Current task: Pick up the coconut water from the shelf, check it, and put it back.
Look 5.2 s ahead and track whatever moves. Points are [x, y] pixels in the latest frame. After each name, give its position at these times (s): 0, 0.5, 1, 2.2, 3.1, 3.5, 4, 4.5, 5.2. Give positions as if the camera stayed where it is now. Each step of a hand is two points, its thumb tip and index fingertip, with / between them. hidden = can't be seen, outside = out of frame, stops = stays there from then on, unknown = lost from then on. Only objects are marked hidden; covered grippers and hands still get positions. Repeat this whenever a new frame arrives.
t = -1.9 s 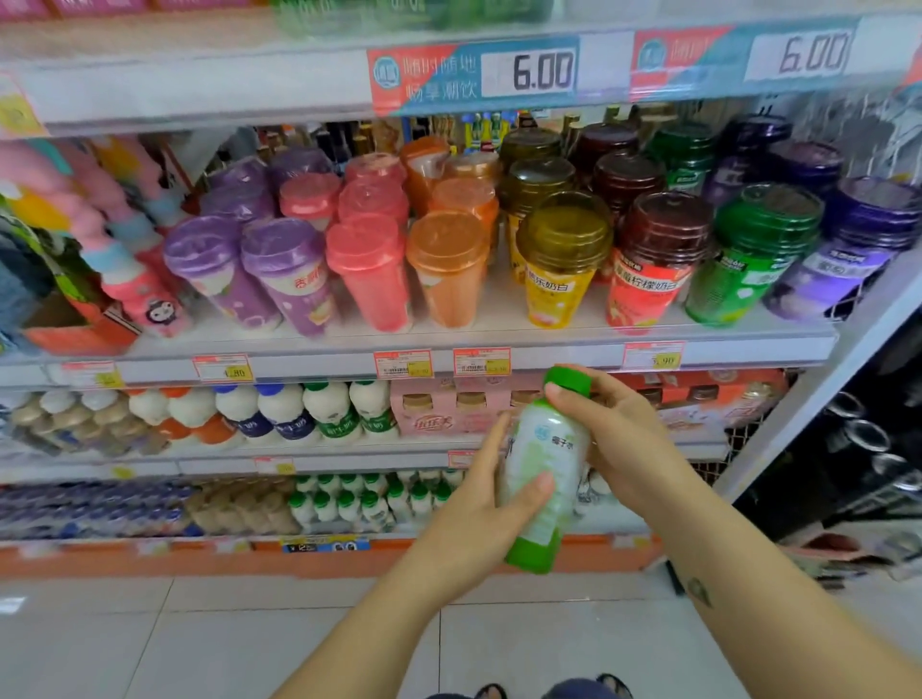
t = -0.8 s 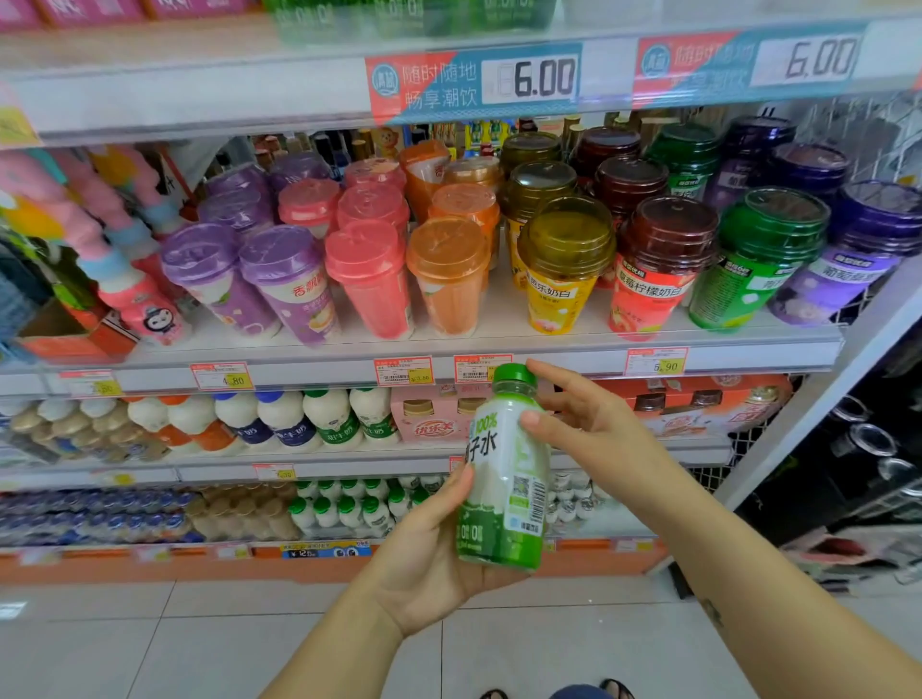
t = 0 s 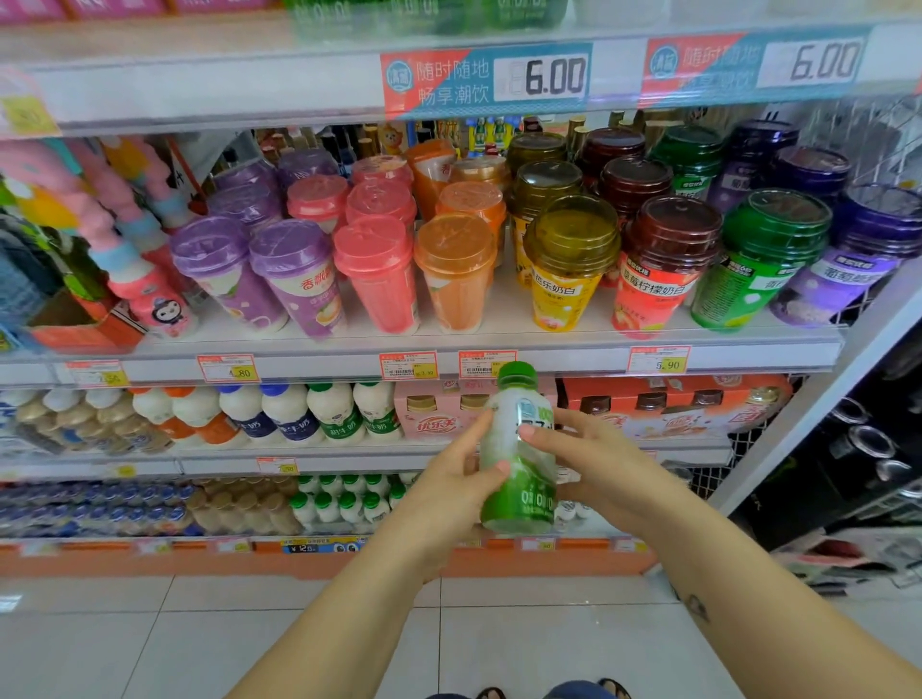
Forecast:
green-capped coconut water bottle: [519, 451] [551, 441] [542, 443] [514, 339] hidden outside outside outside outside
left hand: [511, 455]/[501, 397] [507, 456]/[519, 454] [530, 482]/[507, 423] [449, 381]/[446, 322] outside outside outside outside outside
right hand: [515, 431]/[515, 412] [561, 405]/[528, 406] [557, 398]/[535, 410] [585, 258]/[576, 248] unknown

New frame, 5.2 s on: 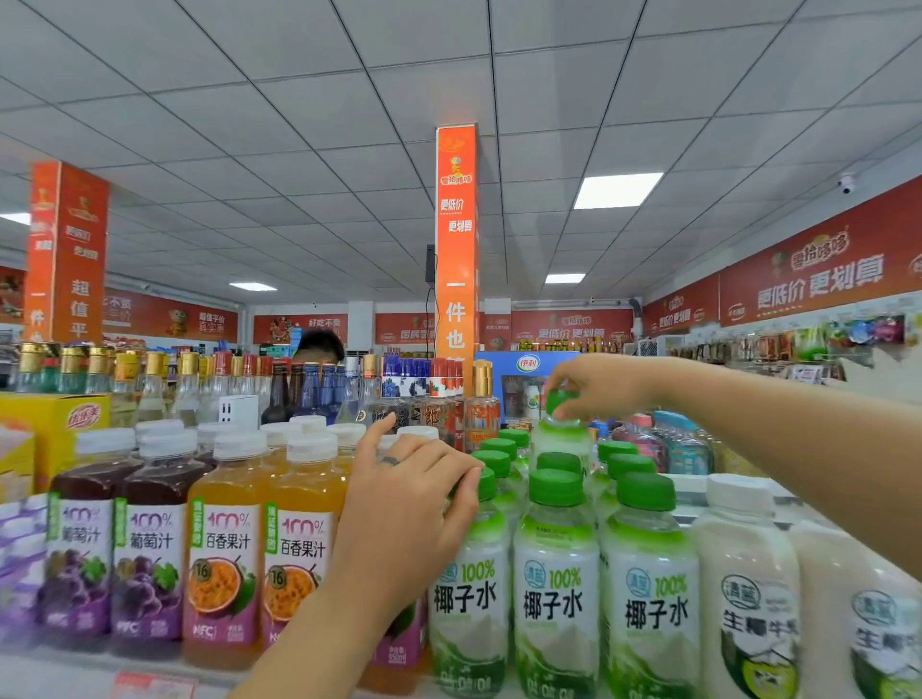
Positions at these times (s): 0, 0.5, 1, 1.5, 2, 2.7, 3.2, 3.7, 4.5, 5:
green-capped coconut water bottle: [562, 447] [689, 344] outside outside outside outside outside outside outside outside
left hand: [473, 464]/[479, 478] [538, 468]/[536, 405] outside/[665, 691] outside outside outside outside outside outside unknown
right hand: [549, 409]/[543, 387] [702, 330]/[715, 276] outside/[825, 662] outside outside outside outside outside outside outside

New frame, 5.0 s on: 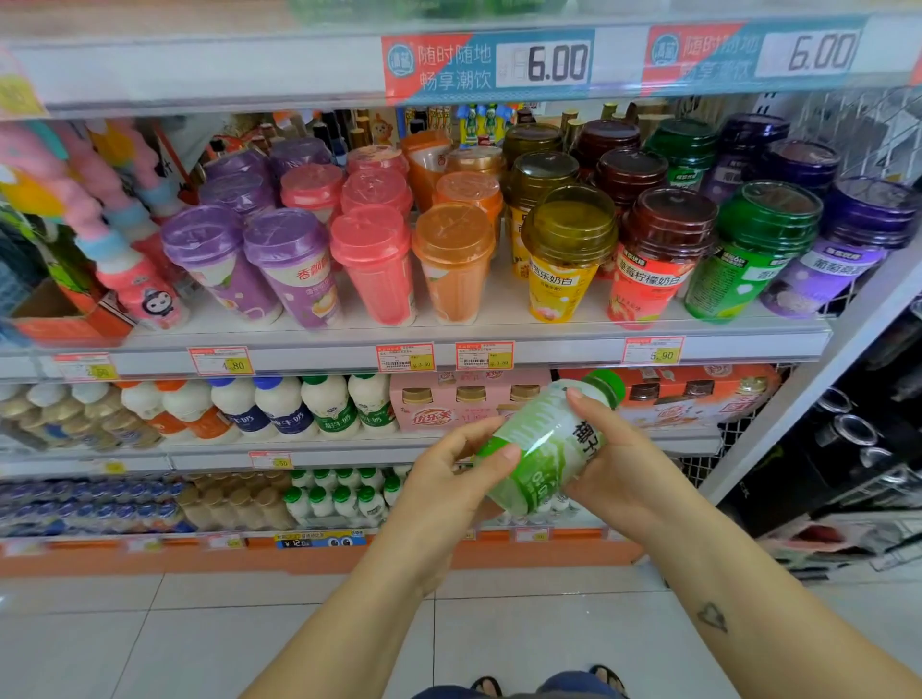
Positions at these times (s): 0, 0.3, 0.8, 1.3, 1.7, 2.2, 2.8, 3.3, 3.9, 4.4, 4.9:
green-capped coconut water bottle: [547, 441] [561, 469] [531, 413] [513, 226] hidden hidden outside outside hidden hidden hidden
left hand: [516, 449]/[512, 418] [511, 466]/[532, 452] [536, 446]/[515, 398] [453, 267]/[428, 166] outside outside outside outside outside outside outside
right hand: [560, 394]/[535, 397] [588, 441]/[537, 424] [564, 377]/[542, 376] [606, 173]/[588, 164] outside unknown

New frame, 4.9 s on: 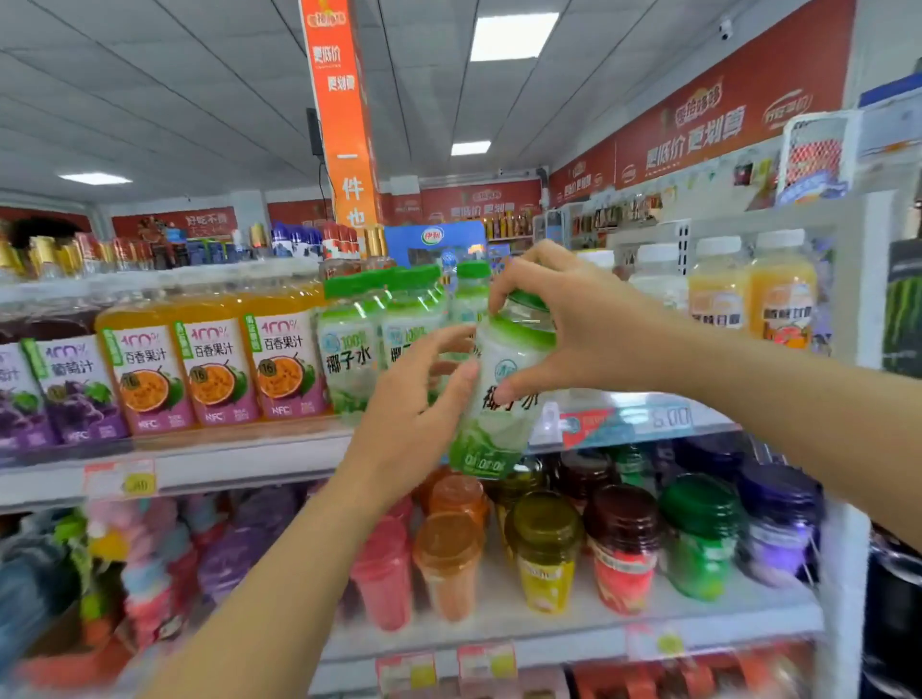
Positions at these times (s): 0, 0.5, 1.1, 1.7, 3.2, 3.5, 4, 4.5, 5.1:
green-capped coconut water bottle: [507, 386] [548, 689] outside outside outside outside outside outside outside
left hand: [481, 363]/[490, 325] outside/[521, 607] outside outside outside outside outside outside outside
right hand: [490, 402]/[483, 311] outside/[509, 579] outside outside outside outside outside outside outside

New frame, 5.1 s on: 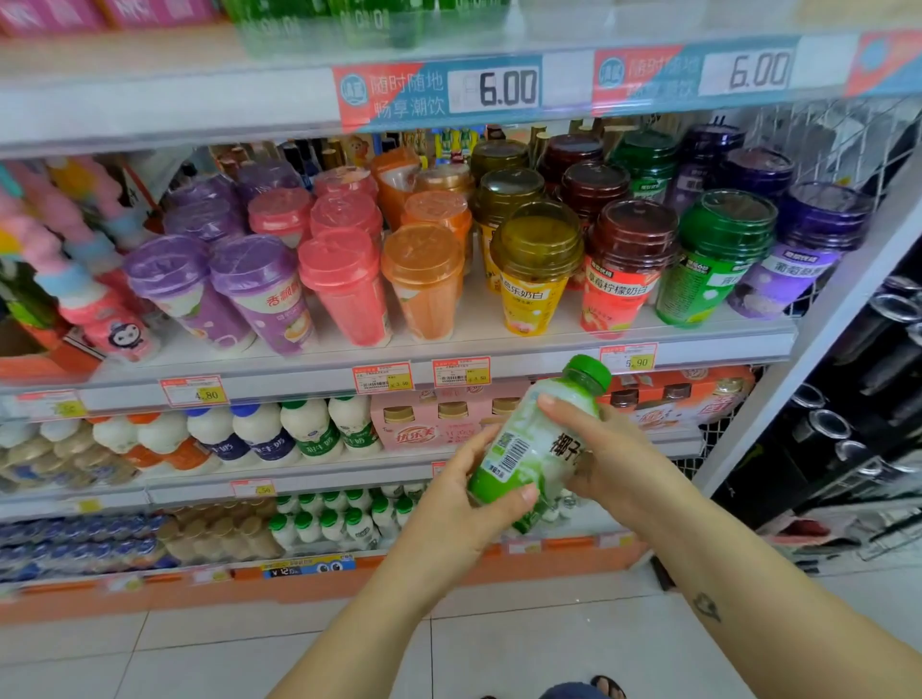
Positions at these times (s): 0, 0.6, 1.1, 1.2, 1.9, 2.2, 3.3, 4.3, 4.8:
green-capped coconut water bottle: [539, 442] [487, 340] outside outside outside outside outside outside hidden
green-capped coconut water bottle: hidden outside outside outside outside outside hidden [472, 321] [522, 489]
left hand: [536, 485]/[519, 425] [478, 389]/[457, 320] outside outside outside outside outside [498, 366]/[442, 260] [519, 478]/[505, 452]
right hand: [535, 402]/[534, 402] [484, 315]/[496, 192] outside outside outside outside unknown

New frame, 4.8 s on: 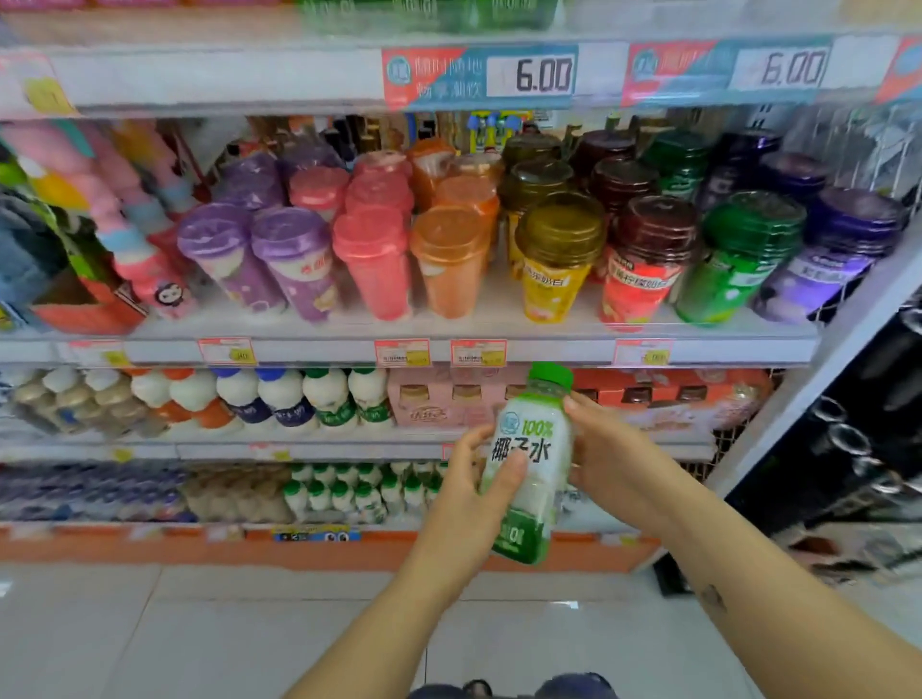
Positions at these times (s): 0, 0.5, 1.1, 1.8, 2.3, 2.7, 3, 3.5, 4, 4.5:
green-capped coconut water bottle: [527, 464] [539, 498] [525, 506] [533, 459] [534, 473] [550, 431] [534, 438] [536, 462] [508, 444] [537, 459]
left hand: [525, 448]/[514, 425] [549, 504]/[523, 429] [515, 475]/[533, 467] [500, 433]/[495, 386] [493, 456]/[499, 416] [514, 469]/[546, 485] [519, 483]/[486, 441] [515, 513]/[509, 471] [484, 509]/[469, 436] [528, 503]/[508, 409]
right hand: [544, 401]/[529, 394] [529, 430]/[529, 415] [524, 445]/[524, 429] [519, 424]/[514, 416] [527, 434]/[507, 434] [557, 402]/[521, 396] [550, 393]/[526, 394] [553, 418]/[517, 417] [522, 422]/[515, 402] [593, 404]/[550, 404]

